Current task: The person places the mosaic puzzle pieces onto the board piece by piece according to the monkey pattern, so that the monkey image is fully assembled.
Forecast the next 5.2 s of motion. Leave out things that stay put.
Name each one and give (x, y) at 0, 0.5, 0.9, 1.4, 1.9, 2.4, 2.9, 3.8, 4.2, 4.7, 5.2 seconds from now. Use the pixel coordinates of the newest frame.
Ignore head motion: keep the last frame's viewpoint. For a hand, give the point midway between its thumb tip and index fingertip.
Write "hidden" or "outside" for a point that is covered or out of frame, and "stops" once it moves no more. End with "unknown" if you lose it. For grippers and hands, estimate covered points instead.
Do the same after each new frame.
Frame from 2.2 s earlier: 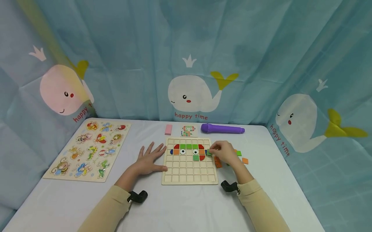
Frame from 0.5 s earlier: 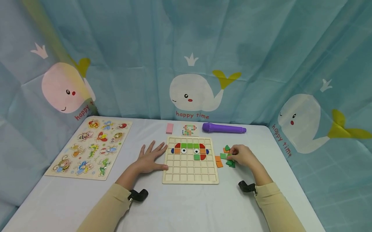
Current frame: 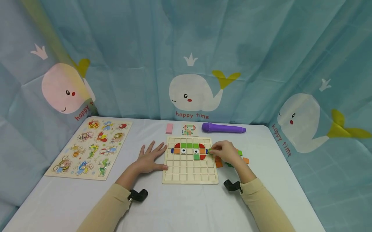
light green square tile: (209, 151) (189, 156) (184, 156) stops
red quarter-circle tile: hidden (231, 151) (231, 151) (231, 151) (231, 150) (232, 150) (232, 150) (206, 147) (186, 151) (177, 156) (177, 156)
right hand: (207, 153) (186, 155) (180, 156) (183, 154) (205, 149) (226, 151) (228, 152) (200, 149) (182, 154) (172, 157) (177, 154)

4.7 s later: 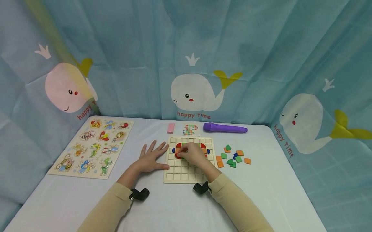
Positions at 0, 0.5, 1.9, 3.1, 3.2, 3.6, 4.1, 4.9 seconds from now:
orange square tile: (219, 158) (219, 158) (219, 158) (206, 154) (203, 155) (191, 159) (184, 162) (184, 163)
right hand: (173, 156) (178, 154) (212, 155) (202, 155) (199, 156) (189, 158) (181, 162) (193, 161)

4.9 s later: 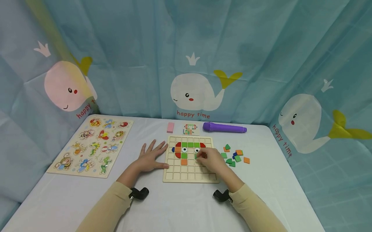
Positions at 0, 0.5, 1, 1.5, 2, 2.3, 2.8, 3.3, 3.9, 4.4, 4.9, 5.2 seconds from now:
orange square tile: hidden hidden (220, 164) (219, 159) (205, 160) (198, 160) (191, 162) stops
right hand: (193, 160) (206, 161) (216, 165) (215, 162) (203, 160) (195, 160) (187, 162) (198, 156) (215, 149) (222, 148) (223, 150) (223, 152)

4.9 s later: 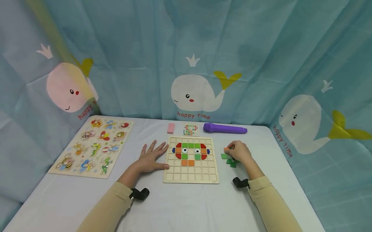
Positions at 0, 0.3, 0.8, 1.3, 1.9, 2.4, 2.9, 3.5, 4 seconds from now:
orange square tile: (226, 150) (225, 151) (218, 150) (210, 151) (202, 158) (194, 166) (191, 169) stops
right hand: (223, 151) (223, 153) (217, 151) (207, 153) (198, 159) (192, 166) (188, 169) (198, 164) (219, 158)

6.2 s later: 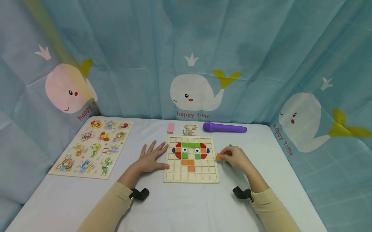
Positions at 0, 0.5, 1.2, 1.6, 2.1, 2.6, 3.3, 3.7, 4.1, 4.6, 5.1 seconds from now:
orange square tile: (219, 157) (204, 161) (192, 176) stops
green square tile: (223, 155) (223, 155) (223, 155) (223, 155) (223, 154) (222, 155) (205, 157) (195, 161) (186, 165) (184, 169) (184, 169)
right hand: (217, 157) (200, 163) (188, 176) (196, 168) (217, 155) (219, 156) (203, 159) (193, 161) (184, 165) (181, 169) (186, 166)

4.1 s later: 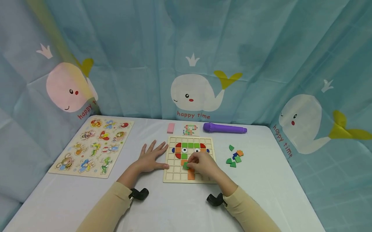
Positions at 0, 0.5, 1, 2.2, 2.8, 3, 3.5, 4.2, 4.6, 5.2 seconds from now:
green square tile: (238, 159) (238, 159) (238, 159) (238, 159) (238, 160) (237, 159) (227, 157) (207, 160) (196, 164) (184, 173)
right hand: (184, 166) (180, 169) (186, 166) (233, 158) (237, 162) (237, 163) (225, 159) (203, 161) (192, 165) (180, 174)

